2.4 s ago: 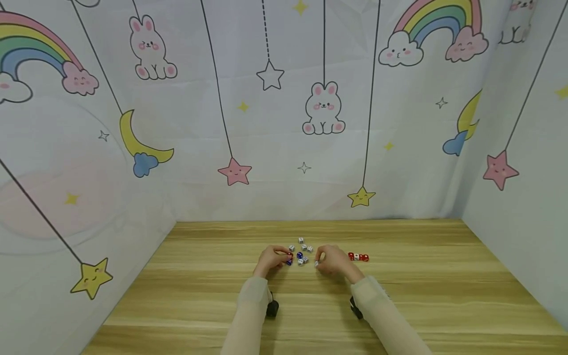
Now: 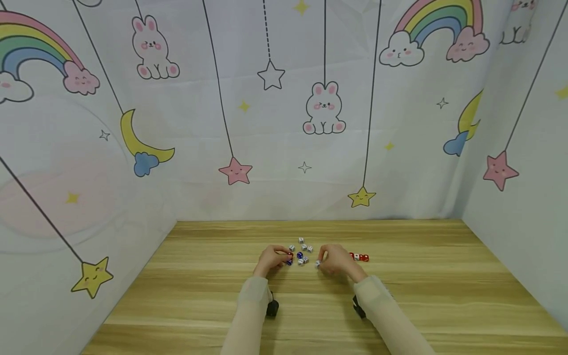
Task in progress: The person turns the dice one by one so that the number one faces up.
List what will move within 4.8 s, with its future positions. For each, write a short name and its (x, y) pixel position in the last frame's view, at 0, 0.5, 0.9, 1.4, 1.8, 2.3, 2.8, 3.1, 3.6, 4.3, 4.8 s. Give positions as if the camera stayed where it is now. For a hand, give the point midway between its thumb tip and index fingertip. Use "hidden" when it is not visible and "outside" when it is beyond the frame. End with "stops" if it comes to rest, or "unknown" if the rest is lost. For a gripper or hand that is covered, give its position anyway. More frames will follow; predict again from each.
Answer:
white die: (318, 263) (318, 264) (317, 265) (318, 265) (317, 265) (317, 266) (319, 264) (332, 258) (366, 253) (371, 258) (372, 258)
right hand: (316, 263) (314, 264) (312, 262) (312, 263) (312, 266) (312, 267) (315, 265) (327, 258) (358, 252) (365, 257) (358, 249)

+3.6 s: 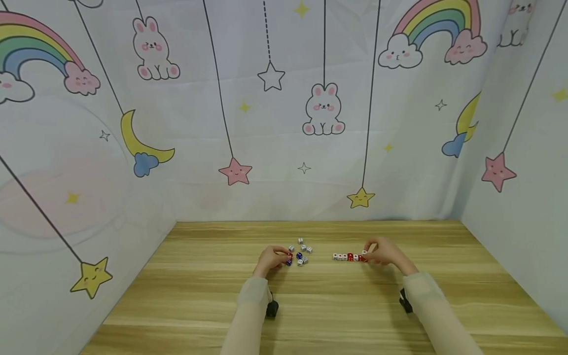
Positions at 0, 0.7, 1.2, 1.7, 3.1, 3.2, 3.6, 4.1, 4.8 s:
right hand: (357, 253) (364, 258) (357, 249) (325, 251) (301, 261) (303, 262) (308, 265) stops

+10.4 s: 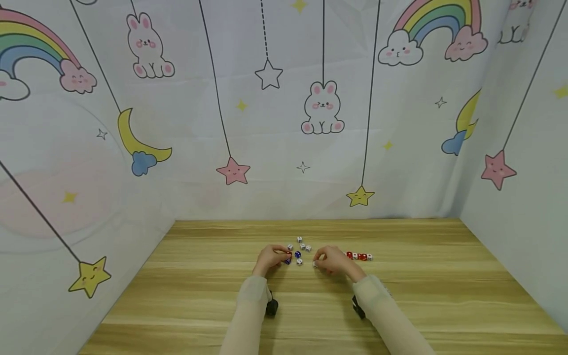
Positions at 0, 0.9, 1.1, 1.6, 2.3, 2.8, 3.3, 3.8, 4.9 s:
white die: (315, 263) (340, 258) (354, 256) (368, 260) (372, 261) (372, 260) (374, 259) hidden hidden
right hand: (308, 261) (335, 258) (348, 257) (362, 260) (366, 260) (365, 260) stops

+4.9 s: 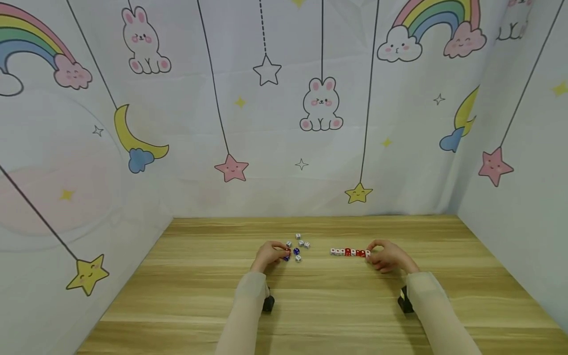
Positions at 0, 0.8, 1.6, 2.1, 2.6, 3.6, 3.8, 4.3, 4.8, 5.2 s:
red die: (288, 252) (288, 251) (289, 253) (289, 253) (296, 248) (330, 262) (330, 262) (343, 260) (357, 257) (362, 257)
left hand: (284, 249) (284, 249) (286, 251) (286, 251) (293, 247) (320, 257) (320, 257) (334, 258) (348, 256) (353, 256)

